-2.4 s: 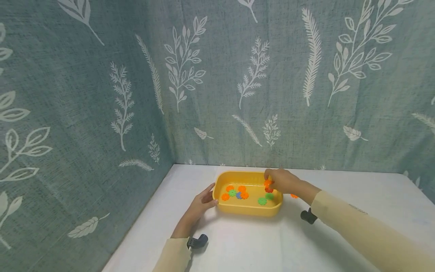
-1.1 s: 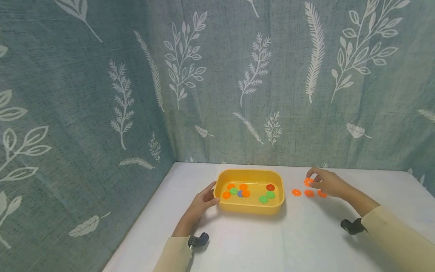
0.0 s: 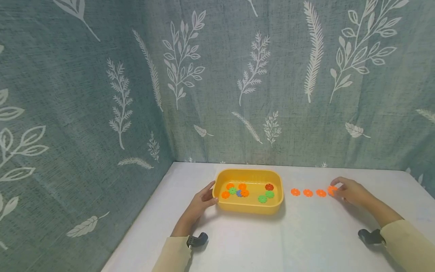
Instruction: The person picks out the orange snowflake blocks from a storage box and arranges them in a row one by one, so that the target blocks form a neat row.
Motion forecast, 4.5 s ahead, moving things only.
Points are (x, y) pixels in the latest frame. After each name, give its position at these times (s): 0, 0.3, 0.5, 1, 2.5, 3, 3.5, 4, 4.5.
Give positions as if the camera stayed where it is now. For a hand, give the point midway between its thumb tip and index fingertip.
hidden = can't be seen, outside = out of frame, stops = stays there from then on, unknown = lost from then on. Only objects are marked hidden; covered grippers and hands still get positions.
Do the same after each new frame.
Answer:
right hand: (326, 189) (328, 190) (328, 190) (328, 191) (328, 192) (320, 188) (299, 183) (273, 177) (255, 180)

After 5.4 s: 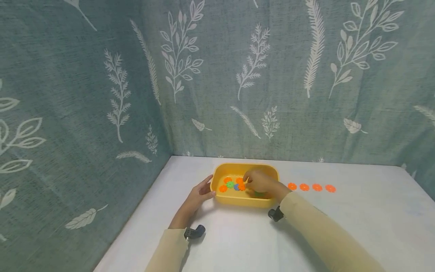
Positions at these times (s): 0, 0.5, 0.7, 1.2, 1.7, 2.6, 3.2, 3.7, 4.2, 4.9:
orange snowflake block: (242, 187) (242, 186) (243, 187) (243, 186) (243, 185) (259, 180) (283, 178) (300, 180) (315, 178) (335, 181)
right hand: (238, 183) (237, 186) (238, 187) (240, 186) (239, 185) (253, 179) (277, 176) (295, 178) (310, 178) (331, 180)

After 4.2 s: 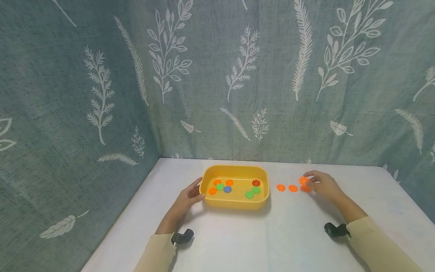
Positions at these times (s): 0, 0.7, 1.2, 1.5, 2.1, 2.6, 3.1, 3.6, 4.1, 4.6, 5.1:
orange snowflake block: (303, 181) (323, 183) (332, 189) (333, 190) (332, 189) (332, 189) (331, 190) stops
right hand: (298, 180) (318, 182) (326, 187) (327, 188) (326, 188) (326, 189) (327, 187) (314, 183) (282, 174) (258, 172) (239, 179)

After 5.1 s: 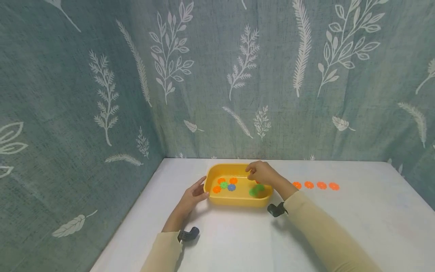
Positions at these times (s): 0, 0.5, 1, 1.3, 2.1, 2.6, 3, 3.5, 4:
orange snowflake block: (233, 181) (233, 181) (232, 181) (233, 181) (237, 184) (237, 183) (240, 183) (247, 177) (264, 173)
right hand: (241, 175) (231, 180) (225, 184) (226, 183) (233, 183) (232, 183) (234, 183) (241, 177) (258, 173)

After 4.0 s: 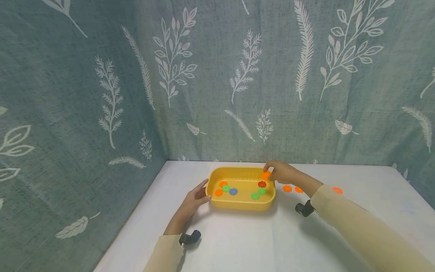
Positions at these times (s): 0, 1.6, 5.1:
orange snowflake block: (266, 176) (325, 185) hidden
right hand: (260, 176) (320, 184) (327, 183)

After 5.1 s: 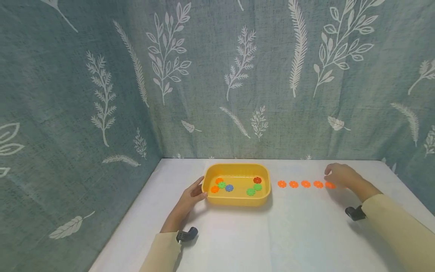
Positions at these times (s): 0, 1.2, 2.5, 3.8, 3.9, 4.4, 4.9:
orange snowflake block: (215, 190) (215, 190) (215, 190) (226, 191) (227, 190) (232, 185) (250, 178)
right hand: (320, 178) (234, 177) (214, 192) (219, 190) (219, 189) (226, 184) (244, 178)

